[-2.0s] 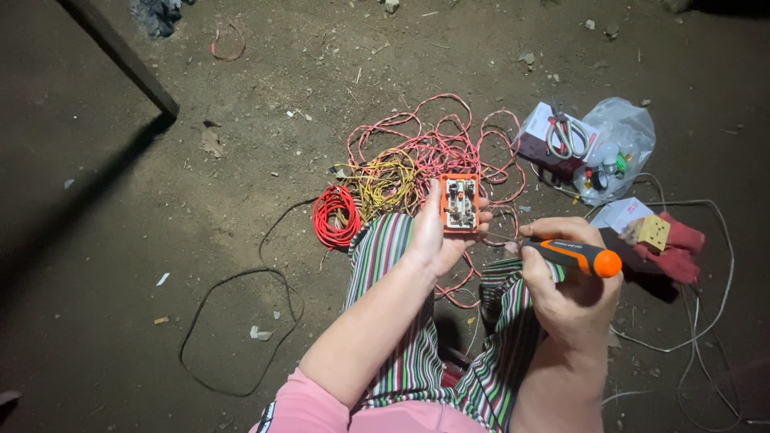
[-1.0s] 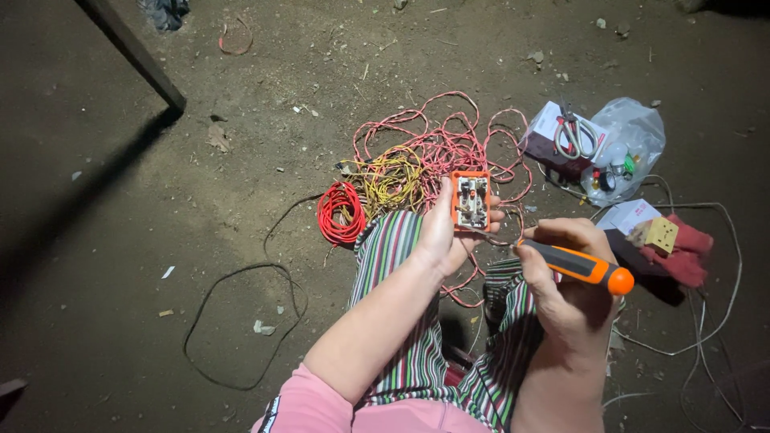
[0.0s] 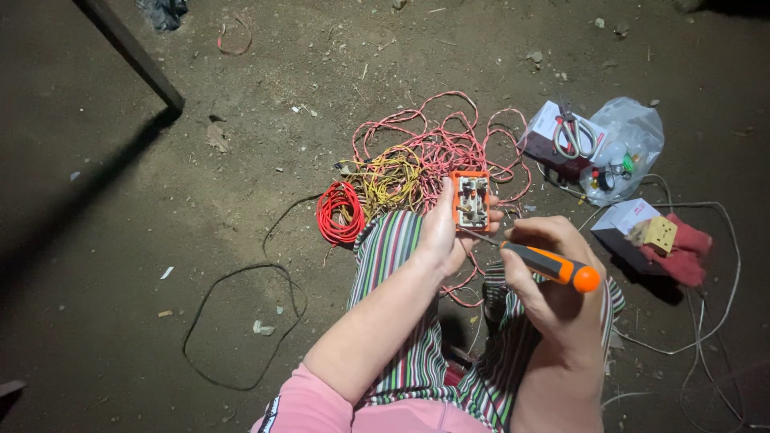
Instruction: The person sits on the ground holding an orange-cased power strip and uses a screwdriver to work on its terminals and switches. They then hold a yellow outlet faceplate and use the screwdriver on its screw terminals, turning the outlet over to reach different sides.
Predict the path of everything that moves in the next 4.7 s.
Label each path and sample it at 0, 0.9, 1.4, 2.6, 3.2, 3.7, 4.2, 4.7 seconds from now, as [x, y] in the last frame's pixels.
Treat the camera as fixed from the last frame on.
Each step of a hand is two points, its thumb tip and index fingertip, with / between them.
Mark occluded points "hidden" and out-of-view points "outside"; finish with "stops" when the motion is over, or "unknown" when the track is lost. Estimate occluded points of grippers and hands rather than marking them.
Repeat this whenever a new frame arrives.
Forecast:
orange power strip base: [470, 201] [473, 202] [477, 205] [483, 208] [493, 212] [495, 213] [483, 211] [486, 215]
orange and grey screwdriver: [535, 259] [571, 255] [545, 247] [590, 245] [555, 228] [576, 226] [621, 237] [605, 234]
left hand: [440, 177]/[481, 186] [442, 178]/[480, 185] [450, 178]/[486, 187] [456, 182]/[494, 192] [468, 186]/[505, 208] [475, 188]/[505, 205] [457, 181]/[499, 191] [459, 186]/[498, 198]
right hand: [505, 252]/[517, 229] [520, 243]/[555, 221] [505, 240]/[533, 213] [553, 235]/[585, 226] [526, 229]/[548, 204] [545, 221]/[585, 197] [590, 222]/[630, 208] [572, 223]/[612, 199]

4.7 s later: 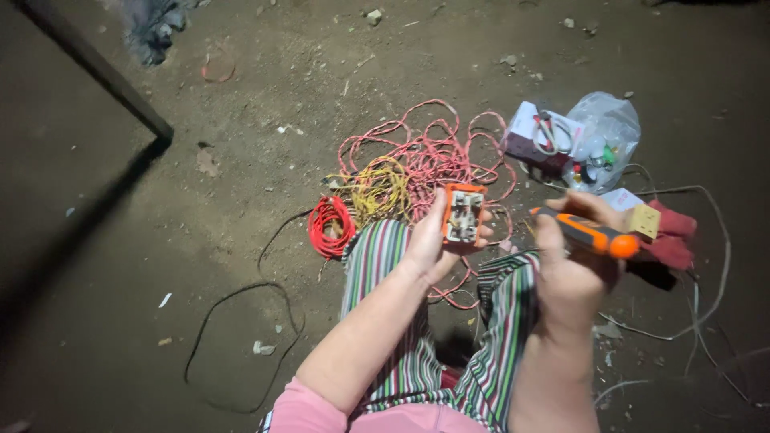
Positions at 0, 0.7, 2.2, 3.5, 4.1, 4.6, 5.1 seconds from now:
orange power strip base: [463, 215] [470, 213] [443, 227] [429, 206] [429, 201] [427, 202] hidden
orange and grey screwdriver: [571, 227] [729, 236] [643, 190] [472, 222] [475, 229] [471, 230] [554, 223]
yellow outlet faceplate: [645, 221] [645, 221] [629, 159] [443, 205] [448, 206] [446, 208] [436, 209]
left hand: [435, 189]/[474, 197] [450, 185]/[485, 194] [415, 207]/[456, 208] [410, 193]/[442, 189] [448, 203]/[449, 187] [449, 205]/[446, 188] [425, 201]/[450, 190]
right hand: [540, 219]/[575, 193] [698, 234]/[714, 228] [603, 193]/[635, 182] [436, 239]/[472, 214] [452, 240]/[469, 221] [441, 246]/[466, 218] [527, 232]/[534, 201]

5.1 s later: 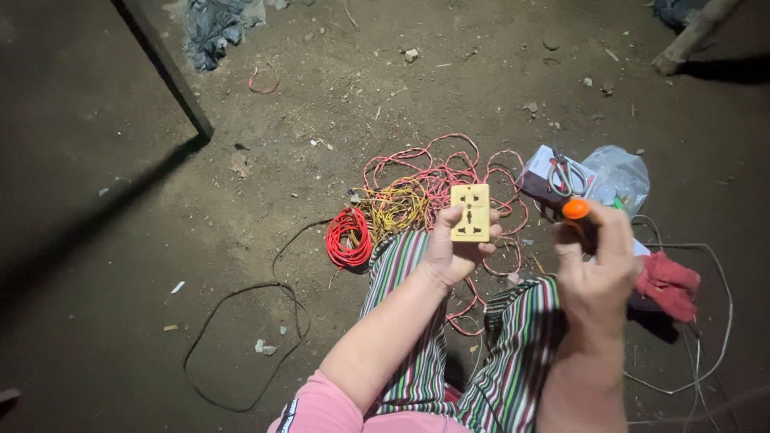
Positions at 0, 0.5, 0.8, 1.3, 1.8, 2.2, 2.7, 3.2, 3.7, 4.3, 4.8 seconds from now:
orange and grey screwdriver: [582, 225] [512, 200] [512, 200] [596, 205] [585, 224] [582, 224] [574, 238] [597, 238] [581, 220] [588, 222] [591, 225]
yellow outlet faceplate: [470, 213] [468, 216] [471, 218] [471, 217] [475, 219] [477, 218] [479, 221] [486, 225] stops
left hand: [460, 205]/[483, 199] [455, 210]/[479, 206] [462, 214]/[478, 207] [467, 217]/[478, 207] [469, 221]/[484, 208] [470, 221]/[484, 205] [472, 221]/[485, 210] [482, 229]/[488, 207] [483, 230]/[490, 213] [485, 231]/[493, 214] [461, 205]/[493, 211]
right hand: [557, 231]/[566, 204] [484, 211]/[495, 193] [489, 206]/[497, 191] [588, 205]/[592, 181] [596, 234]/[612, 202] [586, 234]/[606, 202] [562, 253]/[601, 205] [559, 230]/[606, 230] [565, 234]/[582, 203] [576, 236]/[591, 202] [560, 227]/[588, 216]

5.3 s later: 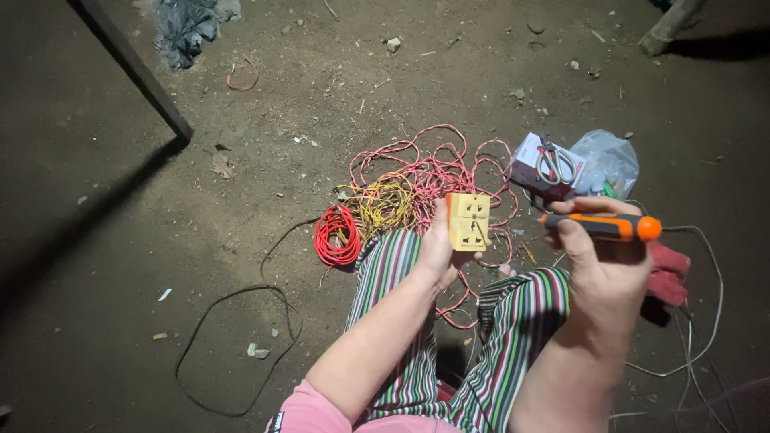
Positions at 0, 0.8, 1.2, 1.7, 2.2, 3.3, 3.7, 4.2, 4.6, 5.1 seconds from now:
orange and grey screwdriver: [577, 224] [495, 208] [488, 208] [487, 205] [507, 206] [578, 237] [555, 226] [549, 225] stops
yellow outlet faceplate: [470, 223] [468, 221] [465, 217] [463, 216] [466, 223] [452, 216] [453, 218] stops
left hand: [436, 200]/[473, 205] [446, 207]/[460, 200] [439, 204]/[465, 198] [435, 196]/[474, 202] [437, 194]/[473, 199] [421, 195]/[459, 196] [422, 195]/[460, 199] [425, 195]/[464, 200] stops
right hand: [565, 228]/[589, 201] [470, 227]/[493, 199] [460, 222]/[490, 205] [451, 224]/[488, 192] [479, 220]/[498, 188] [564, 241]/[591, 207] [553, 236]/[585, 208] [545, 232]/[579, 205] [547, 233]/[580, 206] [543, 231]/[586, 204]

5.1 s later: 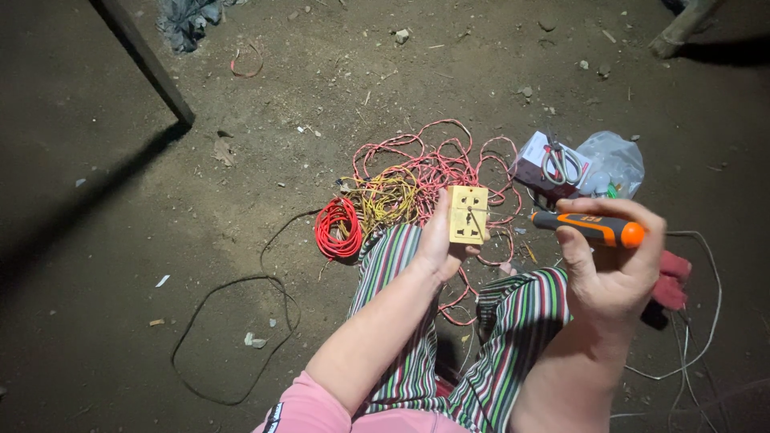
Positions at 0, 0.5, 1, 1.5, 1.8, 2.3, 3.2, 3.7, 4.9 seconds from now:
orange and grey screwdriver: [565, 224] [565, 216] [582, 232] [586, 249] [589, 262] [589, 265] stops
yellow outlet faceplate: [468, 215] [468, 215] [471, 218] [474, 220] [479, 226] [479, 224] [481, 223] [481, 220] [487, 220]
left hand: [440, 190]/[477, 199] [443, 192]/[468, 199] [448, 194]/[469, 200] [453, 196]/[475, 205] [465, 200]/[481, 209] [456, 197]/[481, 213] [487, 228]/[486, 210] [482, 241]/[485, 209] [483, 240]/[484, 205]
right hand: [562, 229]/[609, 203] [590, 239]/[623, 184] [593, 236]/[627, 218] [612, 281]/[627, 249] [604, 286]/[641, 264] [617, 304]/[638, 277] [626, 292]/[645, 271] [621, 310]/[634, 268] [621, 311]/[631, 272]

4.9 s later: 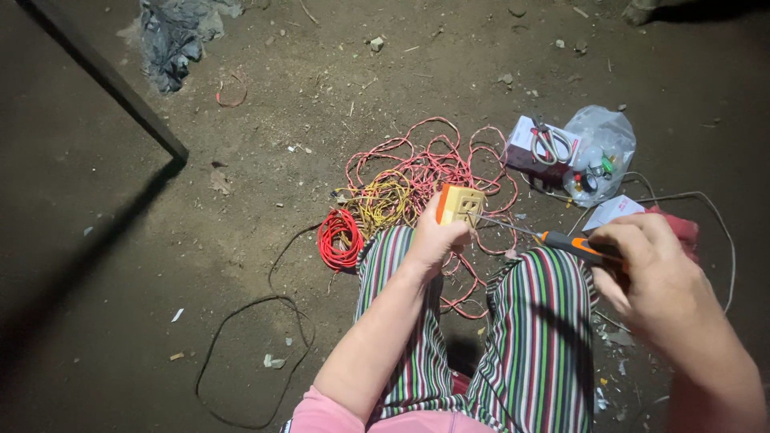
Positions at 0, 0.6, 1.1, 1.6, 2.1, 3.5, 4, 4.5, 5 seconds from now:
right hand: [598, 277]/[601, 238] [587, 278]/[597, 233] [585, 261]/[596, 238] [588, 272]/[585, 235] [577, 266]/[597, 234] [597, 272]/[592, 230] [578, 281]/[594, 239] [583, 274]/[590, 236] [577, 280]/[601, 242]

